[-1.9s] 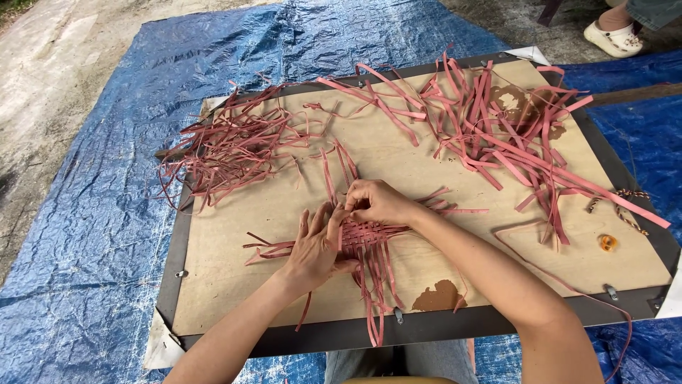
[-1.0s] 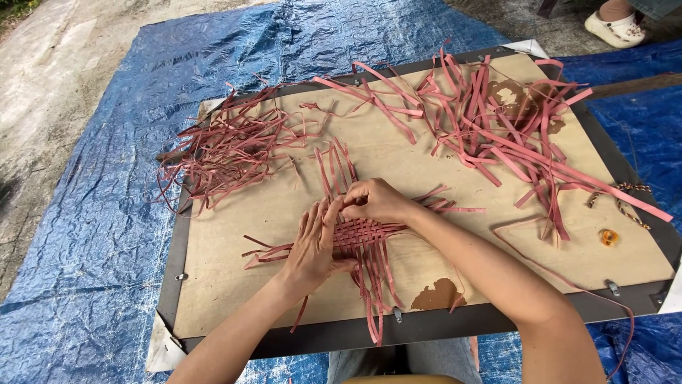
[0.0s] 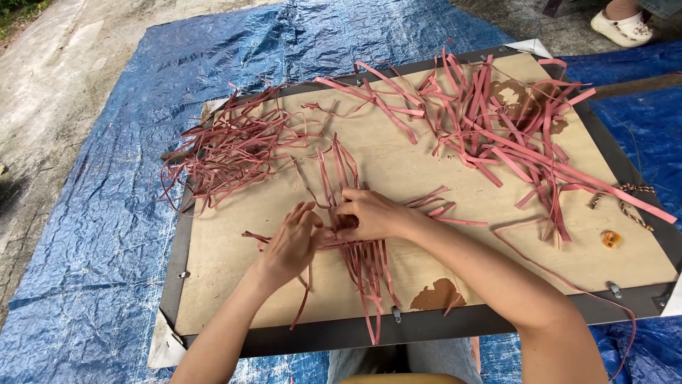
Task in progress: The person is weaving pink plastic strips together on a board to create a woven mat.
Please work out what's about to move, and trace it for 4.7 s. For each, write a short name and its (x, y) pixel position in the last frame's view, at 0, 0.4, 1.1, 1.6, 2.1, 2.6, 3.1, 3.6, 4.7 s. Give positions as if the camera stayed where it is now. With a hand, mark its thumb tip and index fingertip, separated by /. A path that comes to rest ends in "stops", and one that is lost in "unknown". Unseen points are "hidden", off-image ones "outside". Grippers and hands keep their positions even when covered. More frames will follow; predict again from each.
left hand: (331, 243)/(317, 230) (316, 201)/(319, 183) (323, 210)/(325, 208) (325, 215)/(326, 206) (340, 251)/(328, 217) (340, 251)/(335, 221) (342, 251)/(342, 220) (340, 250)/(337, 229) (344, 255)/(337, 232)
right hand: (337, 238)/(336, 216) (352, 254)/(345, 223) (350, 253)/(340, 219) (348, 255)/(335, 218) (362, 201)/(358, 206) (378, 231)/(377, 213) (391, 243)/(383, 219) (392, 250)/(388, 228) (395, 240)/(389, 219)

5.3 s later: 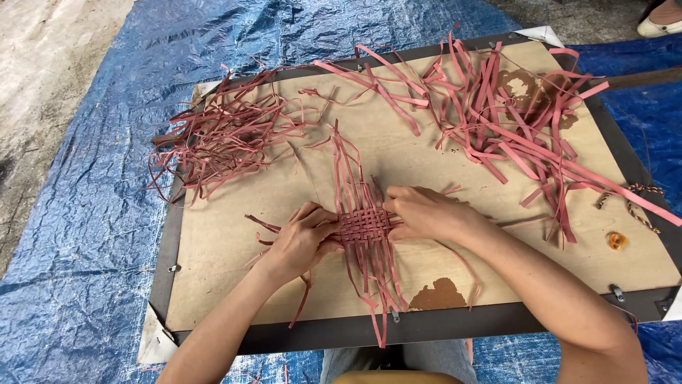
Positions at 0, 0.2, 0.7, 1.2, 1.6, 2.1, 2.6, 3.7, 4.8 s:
left hand: (342, 250)/(338, 230) (343, 250)/(339, 229) (344, 249)/(341, 227) (349, 250)/(345, 227) (342, 244)/(343, 226) (348, 243)/(338, 232) (347, 242)/(338, 231) (335, 238)/(339, 235) (340, 238)/(338, 245)
right hand: (395, 240)/(394, 219) (393, 242)/(395, 221) (390, 239)/(396, 221) (387, 241)/(383, 219) (389, 239)/(384, 217) (387, 242)/(388, 219) (384, 240)/(370, 208) (389, 240)/(391, 235) (379, 237)/(389, 234)

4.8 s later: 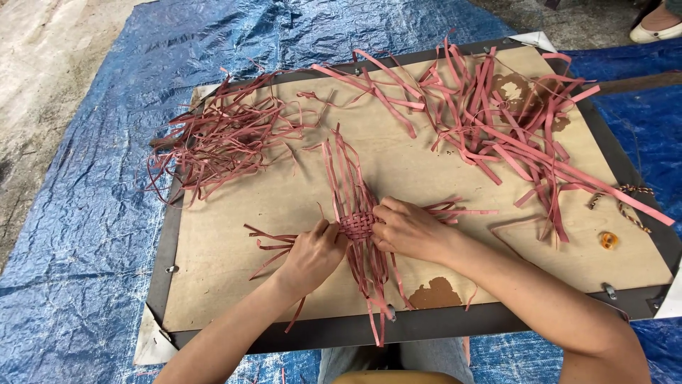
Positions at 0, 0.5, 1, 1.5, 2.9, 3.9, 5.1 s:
left hand: (337, 239)/(334, 247) (348, 239)/(334, 245) (347, 238)/(335, 229) (339, 236)/(333, 231) (360, 252)/(350, 218) (359, 254)/(354, 215) (335, 246)/(342, 228)
right hand: (376, 238)/(385, 235) (393, 236)/(386, 231) (389, 236)/(390, 231) (390, 236)/(391, 229) (392, 235)/(387, 226) (382, 239)/(367, 218) (379, 245)/(377, 225)

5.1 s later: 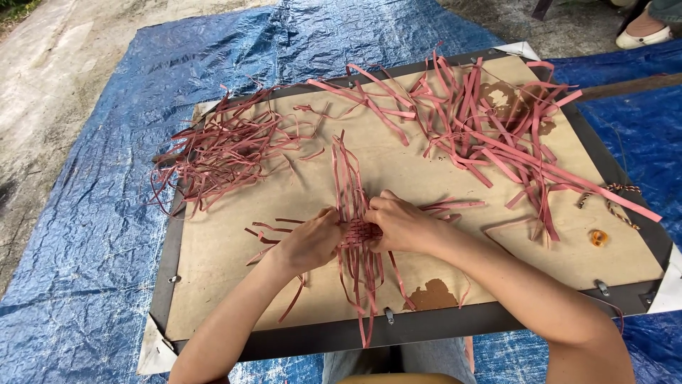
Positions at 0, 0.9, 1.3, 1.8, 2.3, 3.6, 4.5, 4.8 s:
left hand: (333, 252)/(340, 234) (360, 246)/(350, 224) (363, 242)/(351, 223) (383, 255)/(352, 225) (381, 253)/(352, 224) (386, 260)/(361, 219) (386, 261)/(361, 218) (383, 255)/(353, 227)
right hand: (376, 249)/(374, 230) (381, 240)/(371, 226) (395, 239)/(387, 226) (382, 242)/(381, 227) (384, 238)/(385, 225) (383, 245)/(392, 236) (289, 173)/(293, 175) (253, 156)/(253, 156)

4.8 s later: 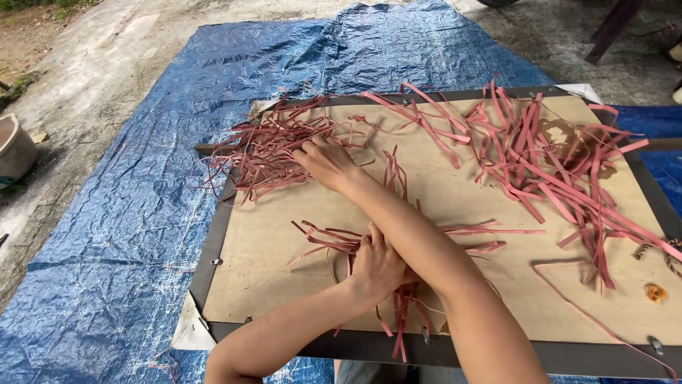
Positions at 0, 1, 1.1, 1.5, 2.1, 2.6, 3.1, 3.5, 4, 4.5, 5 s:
single thin pink strip: hidden (286, 112) (293, 94) (398, 130) (423, 192) (425, 173) (426, 186) (426, 198) stops
left hand: (424, 276)/(395, 242) (421, 272)/(403, 231) (423, 280)/(409, 227) (427, 282)/(409, 233) (428, 280)/(408, 236) (429, 282)/(411, 234) stops
right hand: (307, 159)/(306, 159) (304, 114)/(293, 118) (312, 107)/(300, 109) (411, 137)/(395, 130) (441, 201)/(433, 204) (435, 198)/(423, 197) (430, 199)/(421, 194) (435, 217)/(425, 211) (425, 230)/(421, 216) (424, 229)/(417, 202) (427, 217)/(418, 202)

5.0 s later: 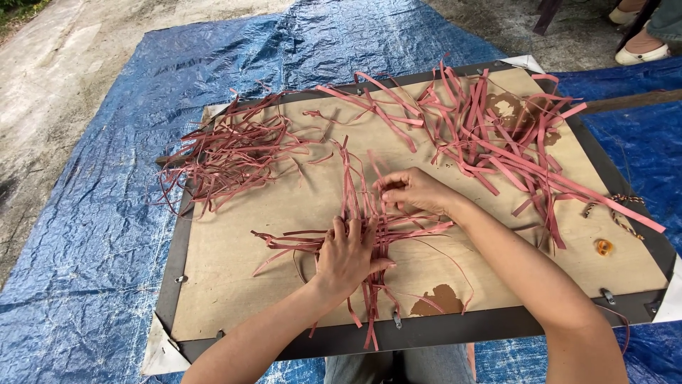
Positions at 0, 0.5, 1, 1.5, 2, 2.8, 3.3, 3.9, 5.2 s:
single thin pink strip: (382, 179) (394, 172) (395, 171) (394, 171) (394, 171) (395, 170) (381, 176) (380, 178) (374, 180)
right hand: (386, 201)/(377, 187) (402, 196)/(385, 164) (404, 192)/(384, 165) (406, 191)/(384, 165) (406, 191)/(384, 166) (404, 188)/(385, 166) (389, 188)/(378, 184) (384, 192)/(374, 186) (377, 200)/(373, 193)

